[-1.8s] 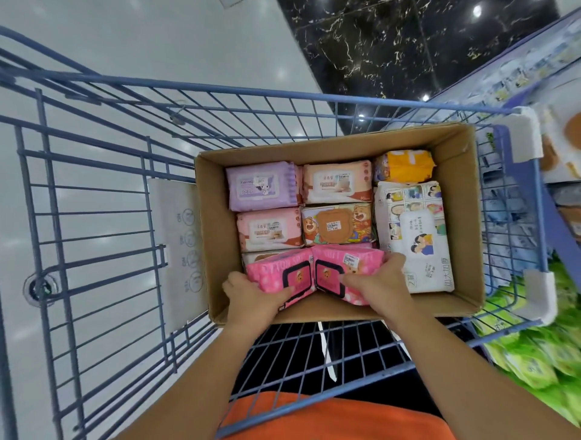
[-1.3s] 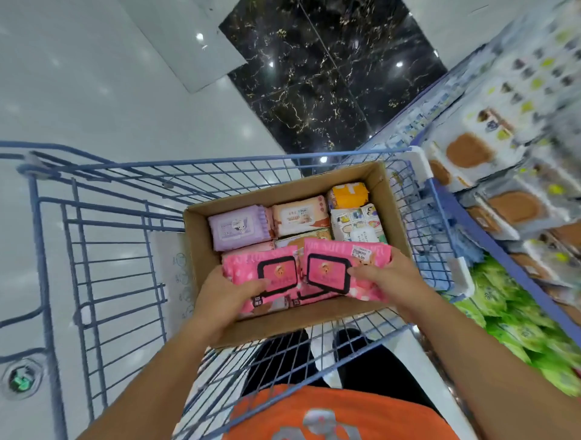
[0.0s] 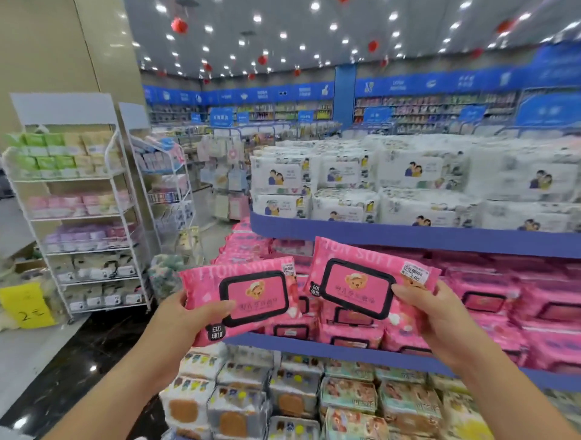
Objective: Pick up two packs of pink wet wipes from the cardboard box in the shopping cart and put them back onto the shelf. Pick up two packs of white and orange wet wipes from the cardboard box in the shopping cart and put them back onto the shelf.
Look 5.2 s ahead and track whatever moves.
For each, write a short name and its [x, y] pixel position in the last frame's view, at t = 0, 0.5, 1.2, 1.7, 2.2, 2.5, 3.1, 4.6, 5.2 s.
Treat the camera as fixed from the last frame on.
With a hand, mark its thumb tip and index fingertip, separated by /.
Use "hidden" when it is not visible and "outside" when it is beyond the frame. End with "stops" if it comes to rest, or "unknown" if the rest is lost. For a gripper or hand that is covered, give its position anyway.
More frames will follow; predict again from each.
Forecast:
pink wet wipes pack with black-rimmed lid: [241, 298] [354, 271] [426, 279] [466, 282] [476, 278] [456, 287] [549, 286] [525, 304] [536, 323]
pink wet wipes pack with black-rimmed lid: [370, 286] [464, 296] [458, 304] [459, 312] stops
left hand: [236, 310]/[230, 287] [346, 293]/[335, 276] [426, 294]/[377, 286] [455, 294]/[417, 288] [472, 289]/[423, 286] [462, 296]/[429, 290] [532, 301]/[489, 264] [502, 298]/[476, 280] [409, 348]/[375, 334]
right hand: [392, 299]/[383, 281] [477, 317]/[481, 305] [456, 327]/[451, 291] [467, 321]/[464, 298] [457, 319]/[458, 314] [476, 317]/[466, 299] [580, 294]/[561, 283] [547, 319]/[538, 309] [488, 348]/[476, 329]

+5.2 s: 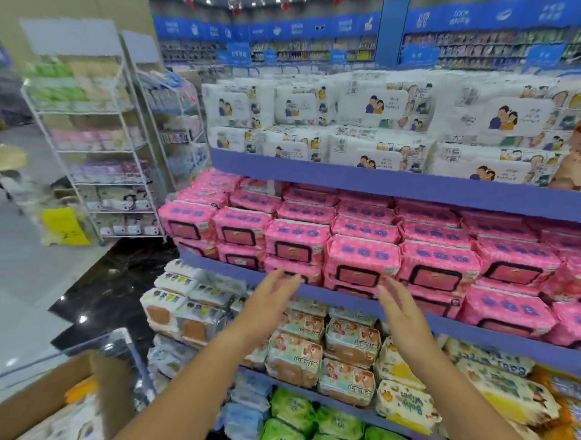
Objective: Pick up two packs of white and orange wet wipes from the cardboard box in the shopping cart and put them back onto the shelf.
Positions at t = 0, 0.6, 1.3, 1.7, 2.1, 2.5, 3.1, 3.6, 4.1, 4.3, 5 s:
white wet wipes pack with family cartoon: [73, 424] [73, 424] [73, 424] [73, 424] [78, 427] outside outside outside outside outside outside
orange wet wipes pack: [80, 390] [80, 390] [80, 390] [80, 390] [80, 390] [80, 390] [80, 390] [85, 391] [63, 412] [54, 437] outside
left hand: [298, 273]/[285, 262] outside outside outside outside outside outside outside outside outside outside
right hand: [380, 285]/[386, 271] [99, 374]/[123, 349] [26, 424]/[62, 411] outside/[93, 415] outside/[107, 402] outside [65, 411]/[85, 385] [75, 381]/[84, 389] [46, 432]/[68, 405] outside/[66, 420] outside

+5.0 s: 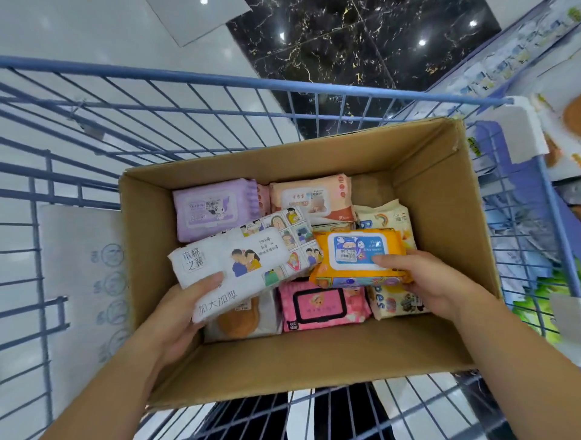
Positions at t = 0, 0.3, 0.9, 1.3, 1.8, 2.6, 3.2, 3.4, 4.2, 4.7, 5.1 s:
white wet wipes pack with family cartoon: [247, 260] [248, 260] [353, 211] hidden hidden hidden hidden hidden hidden hidden hidden
orange wet wipes pack: [359, 257] [370, 259] outside hidden hidden hidden hidden hidden hidden hidden hidden
left hand: [228, 280]/[229, 265] [227, 280]/[226, 263] [252, 308]/[253, 175] unknown
right hand: [371, 264]/[370, 257] [380, 262]/[385, 249] unknown

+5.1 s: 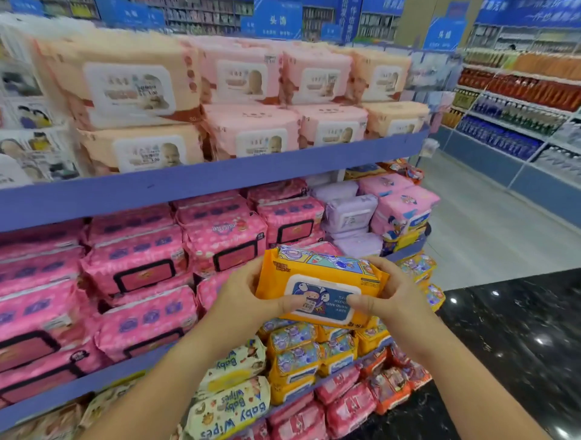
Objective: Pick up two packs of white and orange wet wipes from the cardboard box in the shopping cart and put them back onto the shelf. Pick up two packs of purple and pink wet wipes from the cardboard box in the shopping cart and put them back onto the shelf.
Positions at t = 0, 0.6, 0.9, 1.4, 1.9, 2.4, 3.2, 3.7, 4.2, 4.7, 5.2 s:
orange wet wipes pack: [320, 287] [362, 335] [353, 333] [343, 339] [342, 337] [346, 333] hidden hidden hidden hidden hidden
left hand: [301, 302]/[295, 269] [362, 350]/[342, 327] [351, 348]/[331, 320] [335, 362]/[320, 338] [336, 348]/[321, 328] [338, 331]/[322, 330] outside unknown
right hand: [350, 303]/[355, 264] [378, 352]/[370, 319] [368, 342]/[357, 316] [359, 347]/[353, 322] [354, 344]/[348, 321] [358, 322]/[359, 316] [257, 410]/[246, 395] outside unknown

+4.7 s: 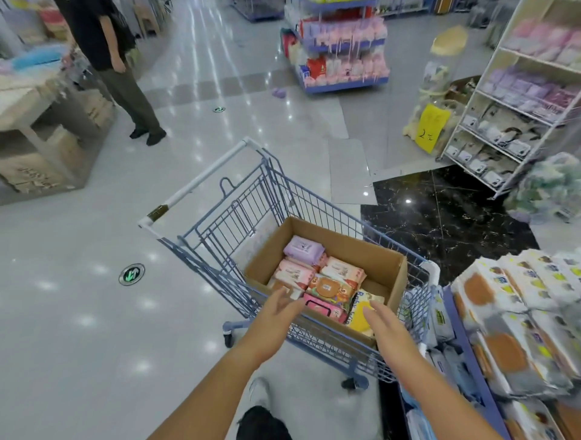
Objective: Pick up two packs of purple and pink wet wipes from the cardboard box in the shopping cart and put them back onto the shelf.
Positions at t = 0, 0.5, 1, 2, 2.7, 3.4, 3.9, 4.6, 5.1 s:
purple wet wipes pack: [304, 249] [304, 249] [304, 249] [317, 257] [307, 236] [323, 183] [428, 165] hidden hidden
peach-pink wet wipes pack: [343, 271] [343, 271] [343, 271] [347, 273] [349, 258] [389, 229] [576, 324] hidden hidden
left hand: [302, 296]/[289, 284] [278, 221]/[278, 220] [294, 241]/[293, 240] [318, 251]/[313, 256] [308, 234]/[307, 231] [320, 181]/[328, 178] [428, 170]/[453, 154] unknown
right hand: [365, 304]/[369, 295] [328, 241]/[334, 247] [345, 260]/[347, 263] [340, 269]/[343, 274] [349, 255]/[356, 256] [375, 218]/[411, 233] [541, 304]/outside unknown

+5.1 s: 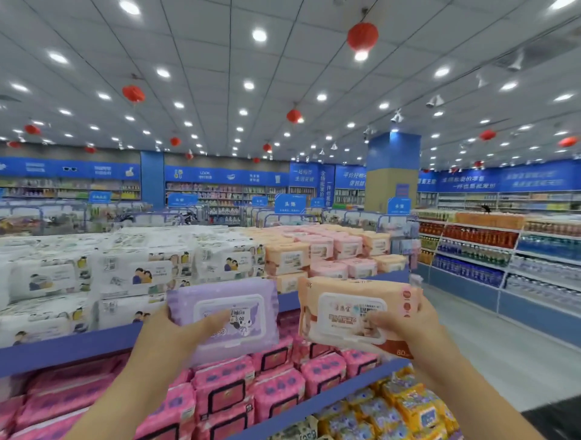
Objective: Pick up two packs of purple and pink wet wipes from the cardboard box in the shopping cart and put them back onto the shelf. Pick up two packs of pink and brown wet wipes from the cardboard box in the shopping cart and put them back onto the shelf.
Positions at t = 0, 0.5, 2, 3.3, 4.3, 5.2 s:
purple wet wipes pack: [225, 320] [328, 251] [391, 260] [389, 324] [396, 316] hidden
peach-pink wet wipes pack: [359, 315] [403, 258] [388, 248] [391, 248] [391, 248] hidden
left hand: [234, 309]/[220, 295] [331, 250]/[325, 245] [389, 262]/[379, 257] [391, 328]/[375, 320] [375, 321]/[364, 324] outside
right hand: [369, 323]/[378, 293] [408, 262]/[419, 253] [399, 248]/[401, 247] [397, 328]/[395, 318] [394, 319]/[387, 316] outside

